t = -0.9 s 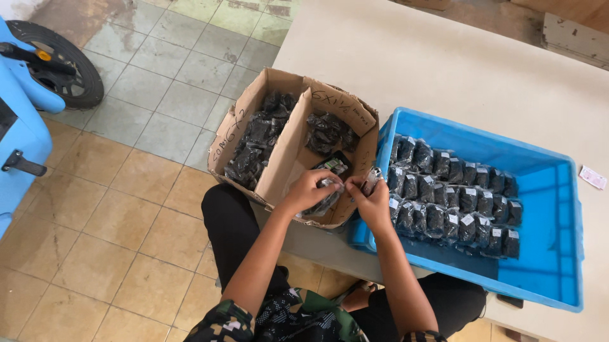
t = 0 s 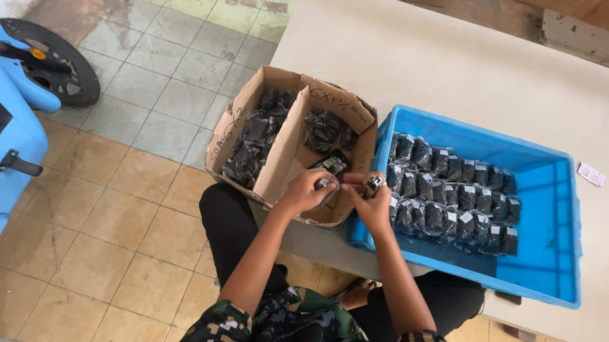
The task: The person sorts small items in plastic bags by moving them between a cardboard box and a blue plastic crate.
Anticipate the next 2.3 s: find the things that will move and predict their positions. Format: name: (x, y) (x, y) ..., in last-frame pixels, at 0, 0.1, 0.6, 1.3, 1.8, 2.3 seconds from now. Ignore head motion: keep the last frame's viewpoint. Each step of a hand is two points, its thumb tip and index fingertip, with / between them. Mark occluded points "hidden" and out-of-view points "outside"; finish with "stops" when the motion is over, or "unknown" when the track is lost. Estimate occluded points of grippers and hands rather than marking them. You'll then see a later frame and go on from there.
small metal stapler: (373, 184) (369, 182) (359, 181) (364, 189) (351, 191) (353, 188)
left hand: (335, 188)/(337, 186) (336, 185)/(337, 183) (333, 186)/(336, 184) (338, 187)/(336, 186) (338, 209)/(333, 199) (339, 186)/(338, 187)
right hand: (344, 191)/(363, 189) (344, 190)/(360, 189) (345, 187)/(351, 184) (336, 194)/(348, 173) (341, 193)/(340, 193) (337, 195)/(341, 180)

